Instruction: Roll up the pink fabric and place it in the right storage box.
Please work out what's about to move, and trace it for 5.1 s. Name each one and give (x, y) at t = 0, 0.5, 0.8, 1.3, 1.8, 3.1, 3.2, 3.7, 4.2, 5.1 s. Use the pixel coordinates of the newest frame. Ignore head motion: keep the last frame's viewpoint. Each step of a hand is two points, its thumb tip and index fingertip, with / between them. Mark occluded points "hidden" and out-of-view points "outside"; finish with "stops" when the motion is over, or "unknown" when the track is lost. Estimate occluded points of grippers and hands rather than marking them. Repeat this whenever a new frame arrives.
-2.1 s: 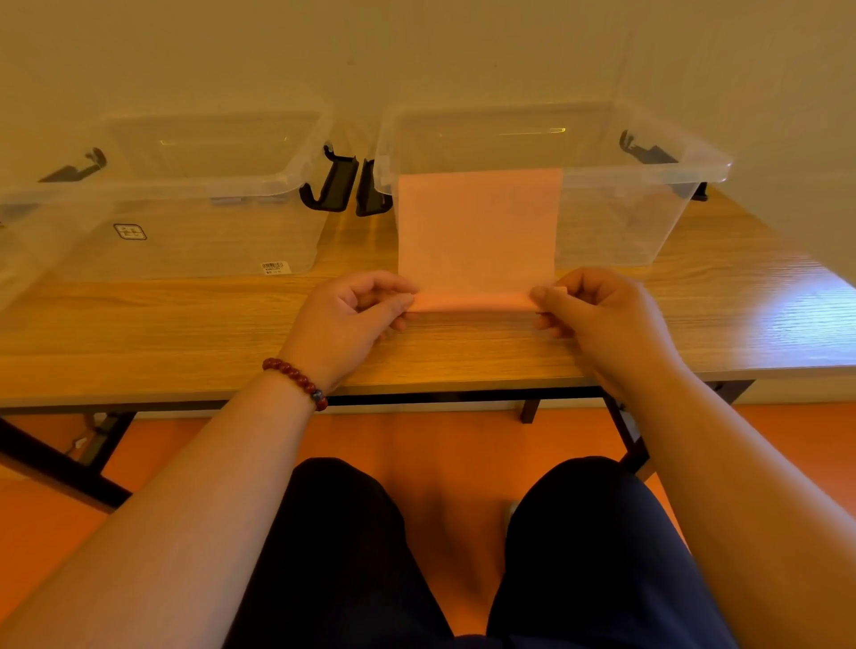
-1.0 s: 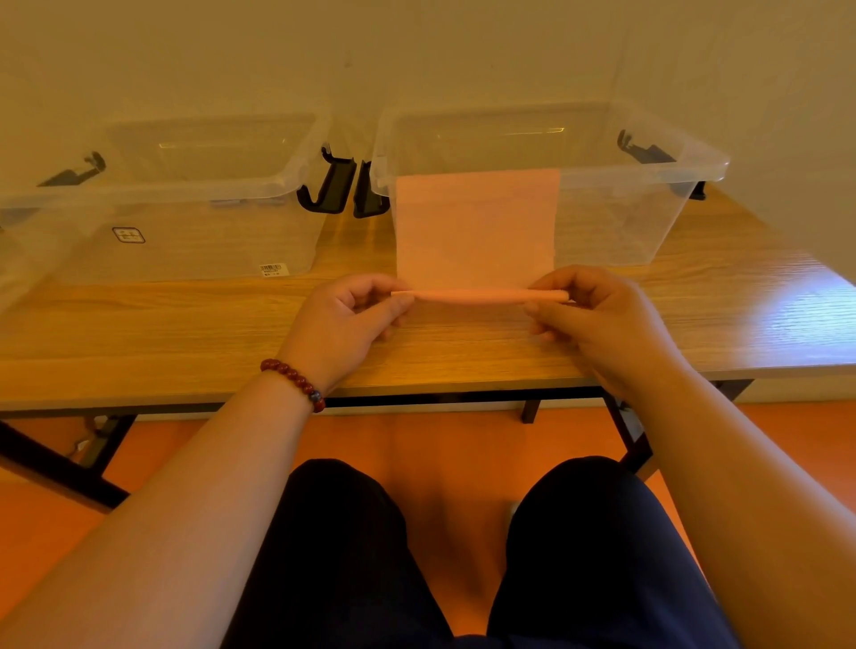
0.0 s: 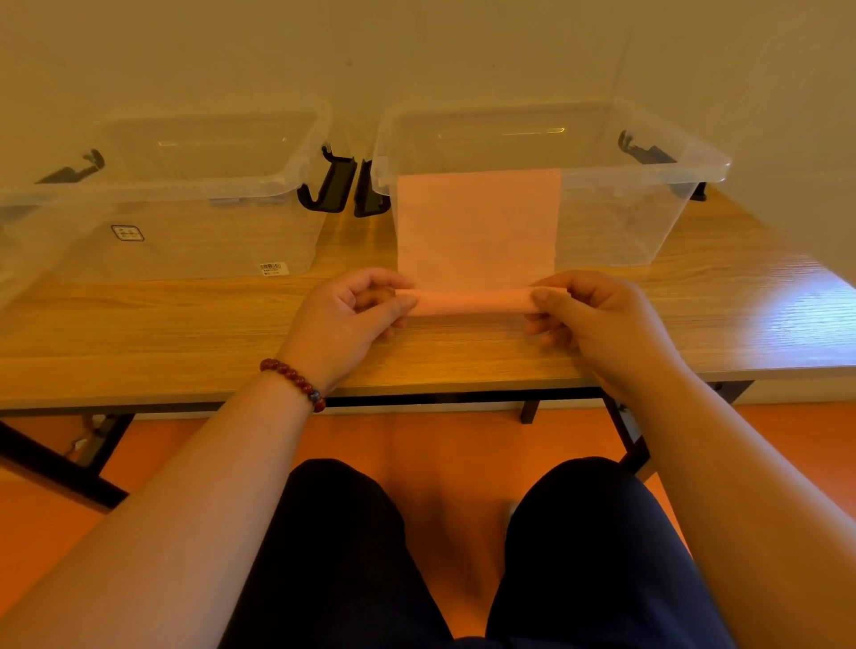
right hand: (538, 287)/(526, 288) (534, 284)/(526, 293) (536, 291)/(530, 290) (535, 281)/(526, 290) (529, 292)/(524, 287) (522, 282)/(513, 270) (526, 277)/(520, 263) (535, 285)/(543, 295) (531, 294)/(529, 287) (543, 280)/(531, 287)

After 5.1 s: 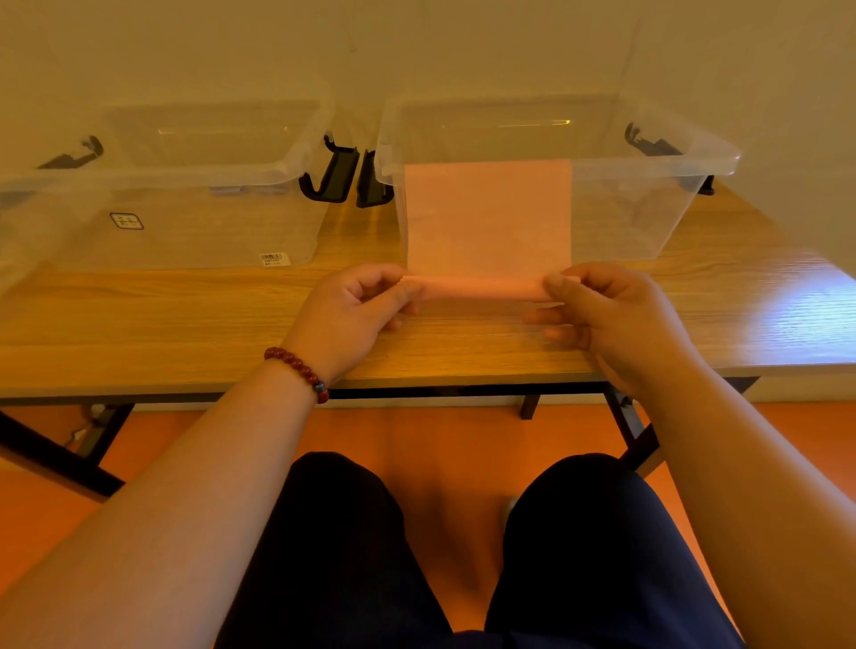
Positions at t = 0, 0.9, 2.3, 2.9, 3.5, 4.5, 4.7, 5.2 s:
left hand: (418, 275)/(427, 275) (418, 279)/(424, 278) (423, 278)/(424, 259) (422, 274)/(432, 278) (425, 285)/(431, 277) (432, 294)/(441, 274) (429, 279)/(441, 281) (429, 288)/(436, 285)
right hand: (548, 273)/(537, 280) (551, 269)/(544, 277) (546, 267)/(539, 269) (553, 268)/(542, 272) (548, 263)/(536, 271) (540, 279)/(531, 278) (542, 288)/(535, 285) (535, 294)/(535, 269)

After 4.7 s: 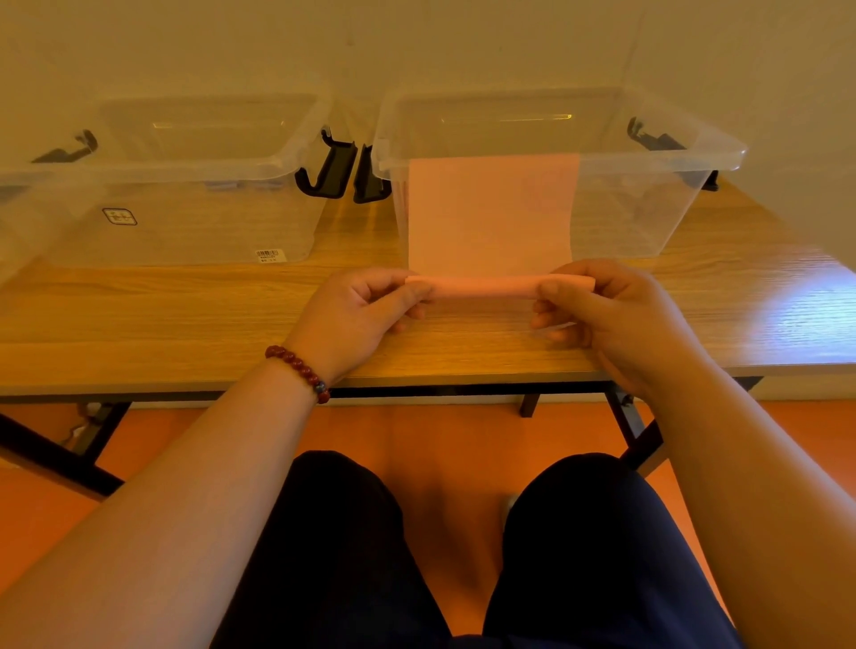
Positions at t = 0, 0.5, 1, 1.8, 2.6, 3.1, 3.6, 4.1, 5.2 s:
left hand: (427, 276)/(439, 278) (427, 285)/(434, 282) (426, 286)/(435, 274) (434, 287)/(439, 275) (431, 286)/(440, 276) (433, 291)/(443, 279) (432, 289)/(442, 280) (435, 293)/(443, 282) (440, 296)/(445, 283)
right hand: (542, 286)/(535, 282) (535, 292)/(535, 266) (539, 280)/(537, 270) (535, 293)/(533, 280) (532, 291)/(532, 274) (532, 289)/(528, 279) (530, 292)/(525, 284) (532, 296)/(528, 277) (524, 308)/(527, 282)

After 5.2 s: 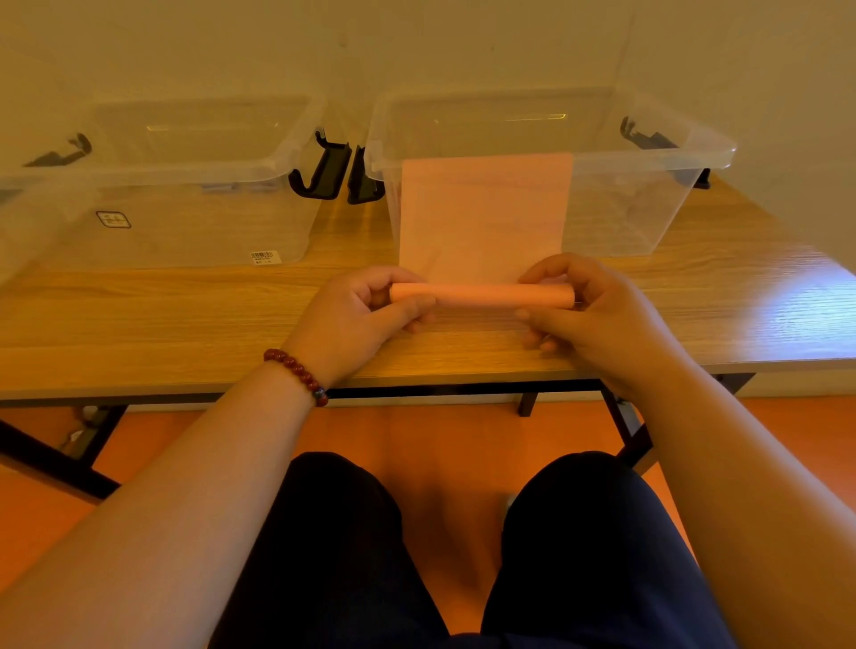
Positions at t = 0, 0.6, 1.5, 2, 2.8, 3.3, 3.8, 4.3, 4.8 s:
right hand: (516, 307)/(519, 281) (523, 287)/(518, 288) (519, 285)/(515, 292) (515, 290)/(514, 288) (519, 284)/(517, 285) (515, 294)/(518, 283) stops

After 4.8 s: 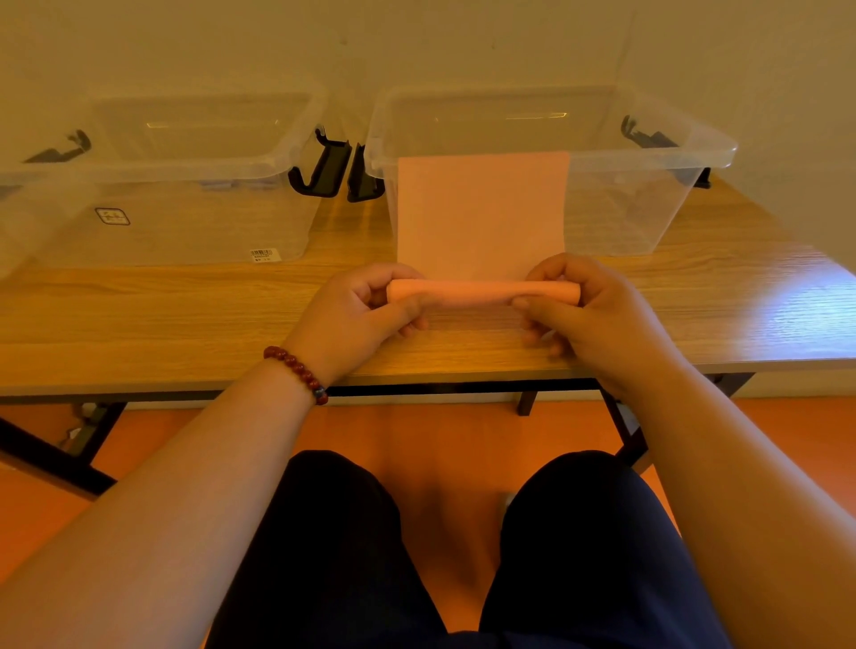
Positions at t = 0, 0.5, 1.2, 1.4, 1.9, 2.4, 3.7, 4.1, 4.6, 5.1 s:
left hand: (434, 291)/(439, 280) (437, 300)/(439, 272) (435, 300)/(438, 281) (433, 296)/(438, 279) (437, 300)/(439, 275) (438, 301)/(438, 279) (443, 307)/(441, 278) (442, 280)/(444, 255) (427, 254)/(451, 257) (427, 285)/(432, 263)
right hand: (515, 296)/(520, 289) (516, 290)/(517, 286) (512, 294)/(516, 288) (512, 301)/(518, 288) (515, 287)/(515, 295) (510, 287)/(513, 296) (516, 288)/(514, 288) (506, 297)/(521, 265) (510, 297)/(521, 255) (516, 294)/(519, 265)

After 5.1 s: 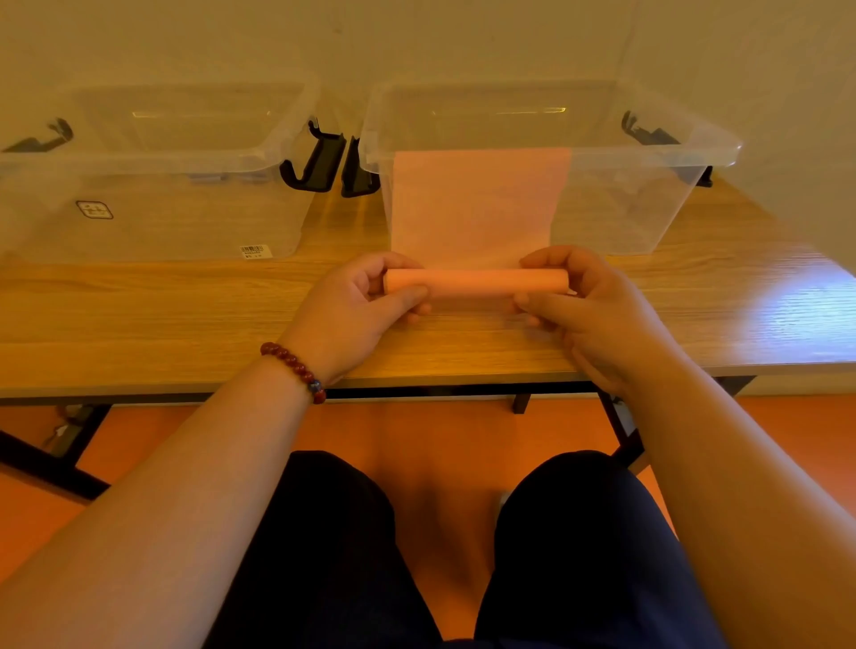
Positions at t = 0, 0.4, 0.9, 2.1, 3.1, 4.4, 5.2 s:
left hand: (424, 284)/(429, 262) (427, 289)/(430, 265) (425, 279)/(427, 266) (433, 289)/(439, 264) (442, 290)/(443, 260) (434, 278)/(438, 257) (426, 273)/(431, 263)
right hand: (515, 294)/(518, 265) (530, 263)/(520, 268) (513, 284)/(513, 266) (517, 276)/(515, 275) (496, 304)/(505, 273) (504, 306)/(511, 276) (512, 290)/(521, 258)

